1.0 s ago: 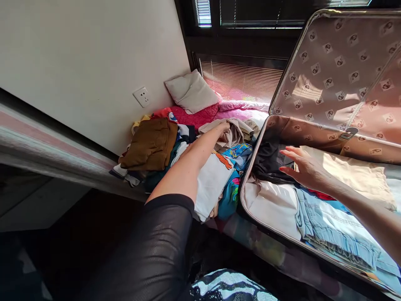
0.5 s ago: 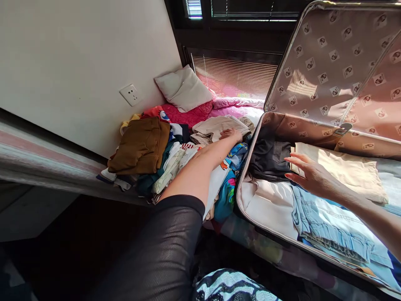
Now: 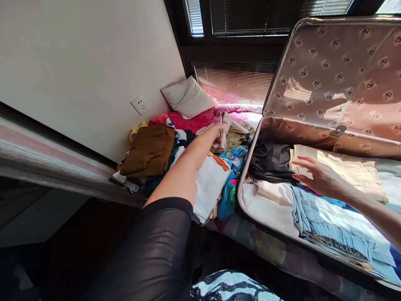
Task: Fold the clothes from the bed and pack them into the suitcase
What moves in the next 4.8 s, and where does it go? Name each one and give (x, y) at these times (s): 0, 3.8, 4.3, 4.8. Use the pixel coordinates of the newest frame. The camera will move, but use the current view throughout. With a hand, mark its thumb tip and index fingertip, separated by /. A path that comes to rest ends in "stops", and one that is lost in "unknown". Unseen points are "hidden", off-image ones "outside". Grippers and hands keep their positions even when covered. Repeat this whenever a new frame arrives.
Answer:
pale pink trousers: (218, 130) (288, 192) (280, 190) (284, 189)
left hand: (228, 122)/(227, 126) (259, 198)/(262, 195) unknown
right hand: (294, 173)/(290, 165) (305, 216)/(309, 190) (281, 221)/(270, 202) (276, 217)/(268, 205)

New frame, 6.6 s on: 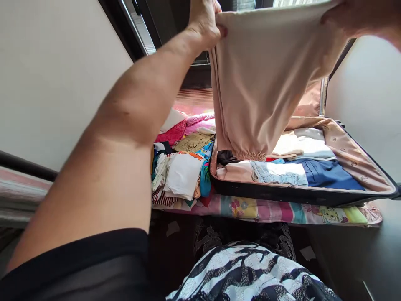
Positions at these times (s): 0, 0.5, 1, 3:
pale pink trousers: hidden (268, 141) (268, 155) (244, 163)

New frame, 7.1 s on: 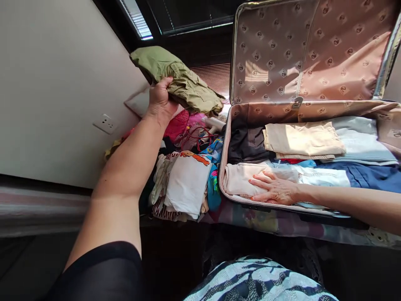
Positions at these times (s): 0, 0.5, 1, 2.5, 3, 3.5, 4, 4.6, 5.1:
olive green garment: (177, 79) (228, 114) (262, 137) (255, 141) stops
hair dryer with red cord: (214, 125) (214, 125) (214, 125) (214, 125) (214, 125) (210, 122) (185, 75) outside (335, 156)
right hand: (265, 202)/(252, 201) (274, 184)/(260, 178) (268, 133)/(266, 117) (254, 139)/(252, 132) (249, 148)/(246, 140) (250, 148)/(246, 140) (252, 144)/(248, 137) unknown

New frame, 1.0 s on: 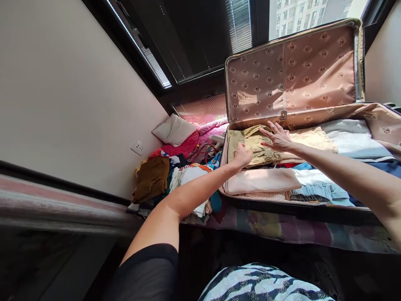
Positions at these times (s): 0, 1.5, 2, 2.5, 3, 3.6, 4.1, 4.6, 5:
hair dryer with red cord: (217, 140) (217, 140) (217, 140) (214, 138) (190, 109) (325, 66) (320, 156) (323, 146) (307, 153)
left hand: (253, 150)/(247, 145) (240, 139)/(243, 139) unknown
right hand: (261, 142)/(259, 129) (252, 149)/(250, 143) (249, 157)/(247, 151) (250, 157)/(247, 151) (250, 153)/(248, 147) unknown

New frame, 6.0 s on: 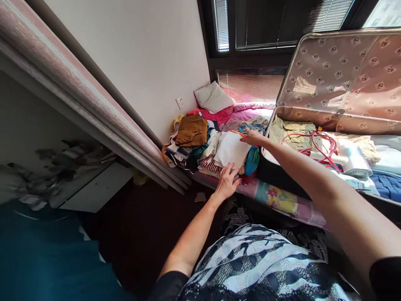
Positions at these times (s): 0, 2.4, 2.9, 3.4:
white T-shirt with orange print: (232, 150) (308, 122) (290, 154) (286, 152)
right hand: (240, 142)/(244, 133) (336, 124)/(328, 124) (300, 156)/(304, 144) (275, 165)/(276, 159)

